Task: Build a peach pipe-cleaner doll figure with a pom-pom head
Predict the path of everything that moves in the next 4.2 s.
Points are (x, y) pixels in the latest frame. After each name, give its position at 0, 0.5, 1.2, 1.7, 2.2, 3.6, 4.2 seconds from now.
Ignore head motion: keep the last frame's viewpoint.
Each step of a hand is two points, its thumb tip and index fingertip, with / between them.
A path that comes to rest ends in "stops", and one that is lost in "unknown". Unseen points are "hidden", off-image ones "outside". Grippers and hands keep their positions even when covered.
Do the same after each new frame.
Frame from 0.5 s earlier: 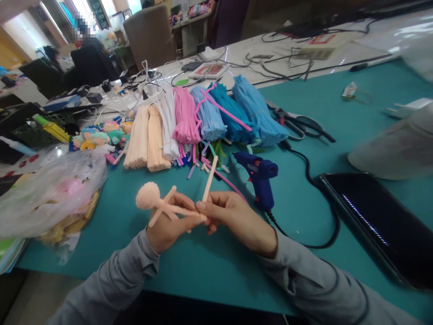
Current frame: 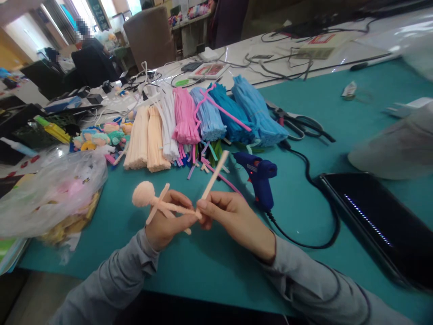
peach pipe cleaner: (213, 180) (214, 179) (217, 180) (216, 178) (202, 188) (238, 238) (210, 181)
left hand: (198, 215)/(187, 206) (195, 213)/(186, 205) (196, 213)/(187, 209) (198, 213)/(193, 210) (201, 219)/(192, 220) (193, 203)/(184, 207) (199, 212)/(192, 213)
right hand: (192, 204)/(199, 217) (194, 211)/(198, 217) (194, 213)/(197, 214) (199, 208)/(203, 215) (202, 214)/(202, 214) (195, 209)/(194, 211) (190, 204)/(202, 213)

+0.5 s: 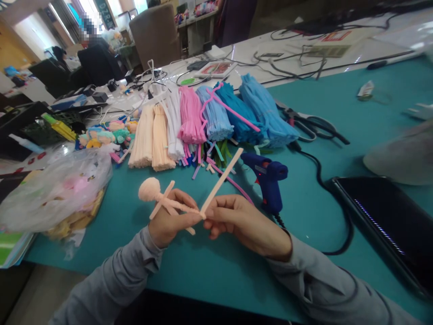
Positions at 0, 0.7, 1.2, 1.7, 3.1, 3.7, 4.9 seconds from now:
peach pipe-cleaner doll: (163, 200) (165, 197) (169, 201) (170, 207) (161, 205) (169, 207) (166, 205)
peach pipe cleaner: (221, 181) (224, 181) (223, 179) (208, 189) (245, 241) (217, 183) (206, 190)
left hand: (200, 214)/(191, 206) (202, 214)/(192, 209) (204, 215)/(198, 211) (207, 220)/(197, 221) (198, 203)/(189, 208) (204, 213)/(197, 214) (205, 217)/(193, 217)
right hand: (199, 212)/(203, 218) (200, 214)/(203, 215) (205, 209)/(209, 217) (207, 215)/(207, 216) (200, 211)/(199, 212) (196, 205)/(207, 215) (197, 202)/(210, 211)

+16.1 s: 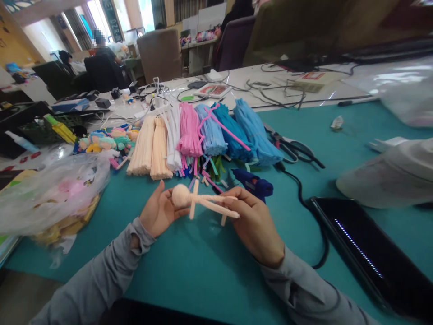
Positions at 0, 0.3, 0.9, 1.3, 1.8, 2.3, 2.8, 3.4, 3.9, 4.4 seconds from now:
peach pipe-cleaner doll: (194, 199) (188, 192) (174, 200) (173, 200) (172, 202) (165, 199) (167, 202) (169, 202) (172, 213) (178, 223)
peach pipe cleaner: (225, 209) (215, 212) (203, 217) (206, 224) (208, 231) (202, 224) (189, 231) (204, 242) (204, 240) (204, 207)
left hand: (166, 177)/(183, 189) (176, 196)/(208, 203) (190, 203)/(189, 197) (193, 206)/(188, 202) (193, 206)/(188, 202) (187, 203)/(182, 203) (190, 206)/(184, 206) (193, 206)/(186, 208) (193, 212)/(192, 216) (199, 224)/(192, 228)
right hand: (221, 195)/(226, 201) (210, 202)/(213, 206) (197, 209)/(201, 216) (196, 210)/(199, 216) (196, 210)/(197, 215) (202, 207)/(201, 207) (199, 214)/(195, 210) (205, 218)/(197, 223) (202, 219)/(197, 222) (197, 214)/(205, 222)

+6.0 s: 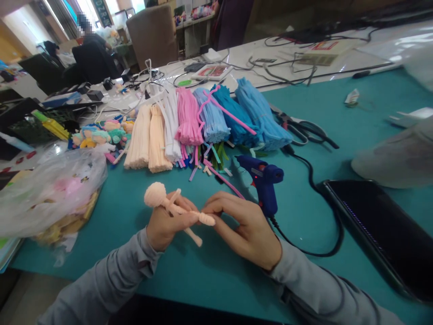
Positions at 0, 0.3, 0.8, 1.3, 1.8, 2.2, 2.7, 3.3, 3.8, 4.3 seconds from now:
peach pipe-cleaner doll: (170, 205) (167, 206) (174, 215) (164, 199) (171, 208) (179, 215) (178, 218) (175, 213) (167, 204) (172, 211)
peach pipe cleaner: (207, 219) (204, 213) (212, 230) (199, 213) (201, 227) (211, 222) (209, 211) (208, 221) (203, 213) (204, 219)
left hand: (197, 214)/(188, 213) (193, 208)/(187, 210) (196, 211)/(191, 214) (186, 198)/(183, 203) (189, 203)/(188, 208) (197, 211)/(193, 217) (205, 220)/(195, 221) (204, 222)/(194, 222) (192, 208)/(185, 209) (194, 210)/(189, 211)
right hand: (211, 211)/(204, 218) (204, 215)/(199, 219) (195, 209)/(205, 225) (201, 210)/(209, 210) (201, 219)/(196, 224) (207, 217)/(198, 225) (203, 205)/(205, 214) (201, 208)/(200, 195) (200, 210)/(200, 214) (195, 210)/(202, 219)

